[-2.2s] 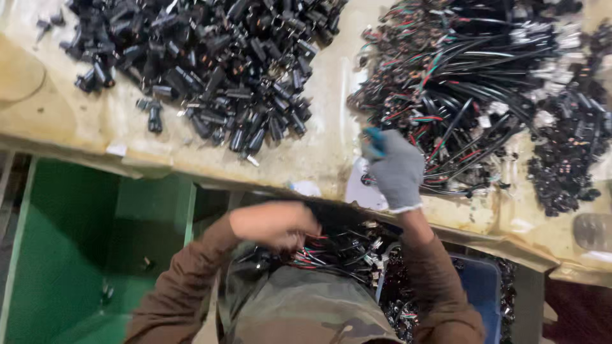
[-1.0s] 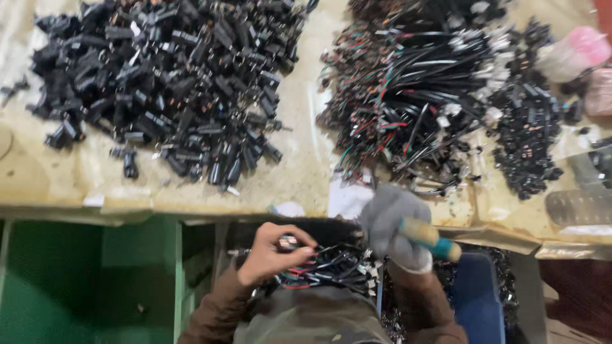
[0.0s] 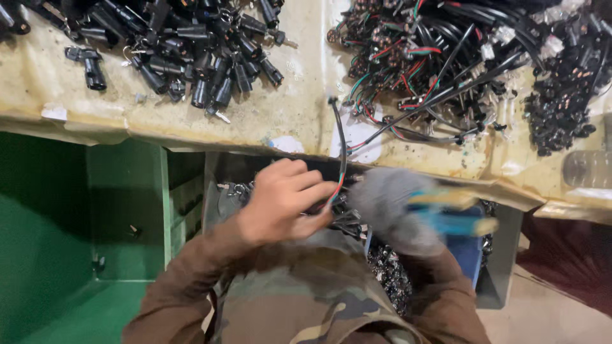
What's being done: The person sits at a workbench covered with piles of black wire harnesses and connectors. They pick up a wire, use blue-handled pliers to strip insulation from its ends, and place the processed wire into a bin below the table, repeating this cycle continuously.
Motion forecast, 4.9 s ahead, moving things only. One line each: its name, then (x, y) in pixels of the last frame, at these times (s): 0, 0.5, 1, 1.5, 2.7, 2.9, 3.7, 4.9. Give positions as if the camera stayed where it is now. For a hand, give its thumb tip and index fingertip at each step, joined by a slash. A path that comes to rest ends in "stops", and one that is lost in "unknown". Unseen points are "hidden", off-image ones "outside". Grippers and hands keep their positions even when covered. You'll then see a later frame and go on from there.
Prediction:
blue-handled pliers: (447, 212) (341, 144) (358, 143) (363, 168) (346, 191) (345, 192) (343, 197) (312, 179)
black ignition switch barrel: hidden hidden (290, 135) (292, 170) (273, 186) (275, 187) (277, 190) (271, 183)
black wire harness: hidden hidden hidden (380, 111) (316, 137) stops
left hand: (323, 211)/(327, 193) (270, 114)/(293, 92) (315, 140)/(298, 113) (292, 163)/(300, 172) (262, 190)/(283, 193) (276, 186)/(284, 192) (277, 176)/(284, 184) (271, 195)/(284, 164)
right hand: (394, 215)/(390, 210) (341, 152)/(339, 136) (345, 146)/(355, 137) (340, 170)/(348, 164) (319, 192)/(328, 184) (320, 194)/(327, 184) (316, 195)/(325, 187) (292, 186)/(298, 173)

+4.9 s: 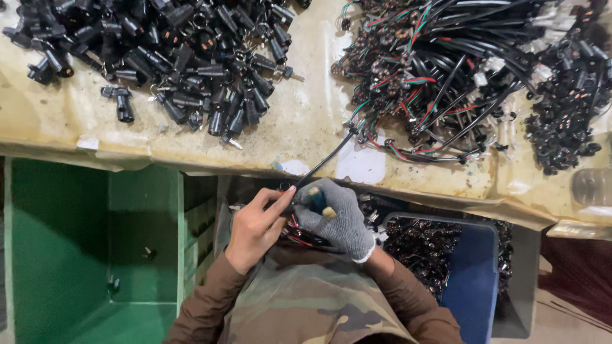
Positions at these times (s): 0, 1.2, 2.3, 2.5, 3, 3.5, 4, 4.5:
blue-handled pliers: (319, 202) (369, 196) (367, 196) (366, 200) (360, 208) (352, 219) (334, 226) (271, 207)
black ignition switch barrel: (280, 205) (292, 216) (311, 217) (309, 219) (303, 213) (312, 216) (296, 222) (215, 188)
left hand: (281, 217)/(293, 188) (305, 227)/(303, 200) (329, 215)/(324, 200) (328, 215)/(321, 206) (326, 221)/(317, 211) (317, 230)/(328, 194) (305, 236)/(305, 193) (203, 196)/(214, 181)
right hand: (300, 209)/(306, 196) (345, 213)/(352, 204) (338, 205)/(344, 199) (334, 204)/(344, 198) (332, 214)/(338, 204) (330, 219)/(334, 205) (311, 225)/(312, 214) (286, 204)/(280, 194)

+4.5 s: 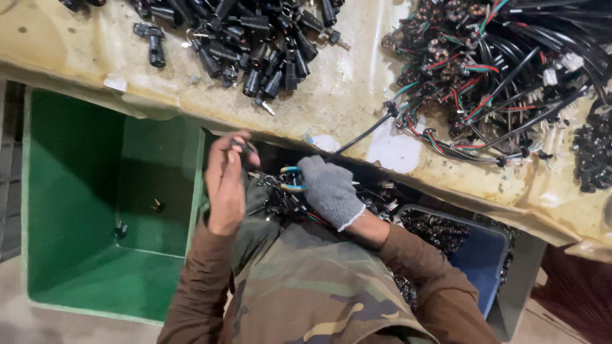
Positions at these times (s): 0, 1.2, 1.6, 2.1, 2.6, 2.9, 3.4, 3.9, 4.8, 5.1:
blue-handled pliers: (294, 179) (461, 252) (459, 255) (530, 152) (368, 143) (369, 147) (373, 197) (492, 242) (427, 140) (520, 182)
black ignition switch barrel: (244, 151) (346, 240) (351, 226) hidden hidden hidden hidden hidden hidden hidden
black wire harness: (361, 137) (381, 172) (395, 168) hidden hidden hidden hidden hidden hidden hidden
black ignition switch barrel: hidden hidden hidden hidden (273, 40) (334, 137) (332, 193) (359, 253) (307, 211) hidden
black wire harness: hidden hidden hidden hidden hidden (415, 111) (347, 132) (378, 183) (358, 207) hidden
left hand: (231, 157)/(242, 143) (352, 247)/(366, 220) (352, 241)/(366, 222) (287, 122)/(289, 97) (288, 51)/(274, 37) (351, 144)/(349, 126) (346, 212)/(341, 192) (363, 262)/(376, 238) (309, 228)/(334, 215) (311, 85)/(322, 71)
right hand: (309, 179)/(305, 167) (427, 277)/(396, 274) (419, 256)/(403, 242) (500, 135)/(511, 133) (362, 147)/(367, 129) (368, 149)/(372, 136) (344, 194)/(348, 184) (492, 267)/(448, 261) (432, 138)/(439, 127) (498, 144)/(494, 149)

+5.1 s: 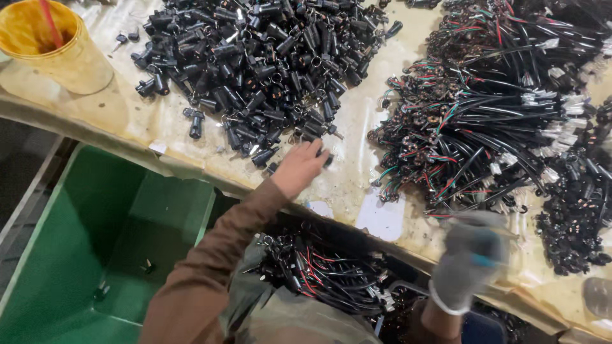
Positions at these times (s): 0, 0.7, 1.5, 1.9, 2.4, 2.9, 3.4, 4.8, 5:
blue-handled pliers: (484, 254) (377, 220) (434, 318) (453, 291) (408, 195) (360, 198) (512, 210) (441, 284) (445, 285)
black ignition switch barrel: (323, 158) (330, 211) (348, 307) (342, 299) hidden hidden hidden hidden hidden
black wire harness: (443, 232) (430, 210) (363, 237) (369, 250) hidden hidden hidden hidden hidden
black ignition switch barrel: (281, 176) (281, 176) (281, 176) (281, 176) (278, 173) (297, 158) (325, 233) (352, 274) (353, 282)
black wire harness: hidden hidden hidden hidden hidden hidden (472, 162) (396, 223) (401, 227)
left hand: (313, 166)/(322, 156) (345, 225)/(350, 206) (351, 326)/(355, 304) (342, 316)/(345, 299) (281, 214)/(295, 194) (298, 170)/(300, 152) (339, 252)/(334, 237) (362, 292)/(367, 270) (358, 299)/(365, 272)
right hand: (462, 221)/(459, 225) (367, 224)/(376, 212) (416, 329)/(404, 325) (436, 301)/(415, 300) (382, 184)/(393, 184) (356, 203)/(363, 190) (431, 188)/(432, 197) (432, 295)/(413, 298) (440, 298)/(412, 299)

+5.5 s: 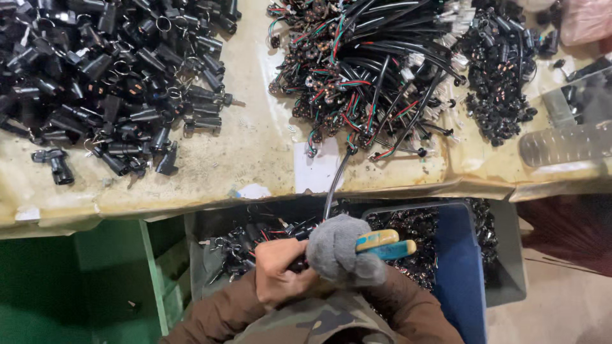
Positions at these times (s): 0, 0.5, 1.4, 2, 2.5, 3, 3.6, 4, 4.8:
blue-handled pliers: (382, 246) (357, 158) (348, 76) (366, 119) (348, 139) (321, 151) (289, 165) (287, 166) (335, 153)
black ignition switch barrel: (299, 264) (205, 226) (265, 208) (250, 264) hidden hidden hidden hidden hidden
black wire harness: (336, 182) (280, 172) (323, 160) (318, 267) hidden hidden hidden hidden hidden
black ignition switch barrel: hidden hidden hidden hidden hidden hidden hidden (175, 105) (259, 210)
black wire harness: hidden hidden hidden hidden hidden hidden (330, 102) (330, 102) (352, 102)
left hand: (322, 266)/(319, 245) (213, 227)/(210, 205) (288, 205)/(297, 188) (270, 273)/(285, 255) (34, 124)/outside (101, 85)/(35, 76) (179, 104)/(114, 85) (195, 108)/(165, 96) (281, 225)/(266, 201)
right hand: (366, 263)/(354, 266) (351, 148)/(358, 144) (346, 85)/(361, 70) (353, 113)/(366, 104) (351, 136)/(356, 125) (452, 58)/(466, 30) (291, 175)/(288, 152) (293, 172)/(285, 152) (314, 164)/(320, 154)

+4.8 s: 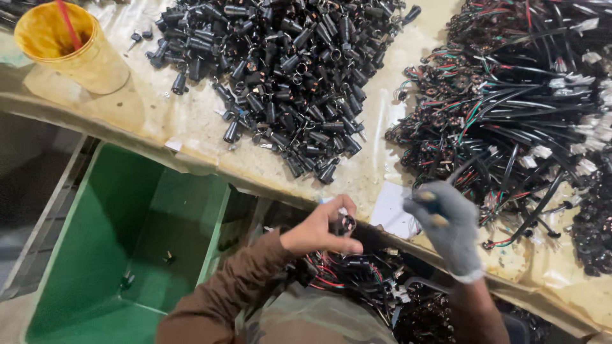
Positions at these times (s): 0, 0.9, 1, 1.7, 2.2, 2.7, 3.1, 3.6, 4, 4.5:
blue-handled pliers: (431, 207) (463, 304) (462, 318) (433, 274) (411, 196) (400, 213) (597, 236) (375, 249) (393, 252) (398, 255)
black ignition switch barrel: (343, 226) (361, 306) (359, 310) (326, 275) hidden hidden hidden hidden hidden hidden
black wire harness: (461, 172) (400, 240) (398, 245) (361, 296) hidden hidden hidden hidden hidden hidden
black ignition switch barrel: hidden hidden hidden hidden (329, 161) (358, 218) (342, 235) (344, 242) (343, 251) (344, 243)
black wire harness: hidden hidden hidden hidden hidden hidden (489, 189) (344, 200) (333, 214) (329, 208)
left hand: (357, 247)/(351, 221) (373, 324)/(380, 302) (371, 325)/(379, 304) (318, 301)/(343, 293) (337, 180)/(335, 168) (356, 227)/(359, 211) (357, 249)/(361, 239) (356, 259)/(357, 242) (360, 261)/(356, 256) (361, 241)/(353, 242)
right hand: (406, 209)/(418, 203) (466, 334)/(425, 320) (449, 343)/(421, 333) (425, 276)/(427, 251) (392, 201)/(400, 187) (396, 221)/(401, 205) (487, 208)/(496, 196) (359, 240)/(367, 233) (367, 267)/(370, 249) (367, 252)/(366, 235)

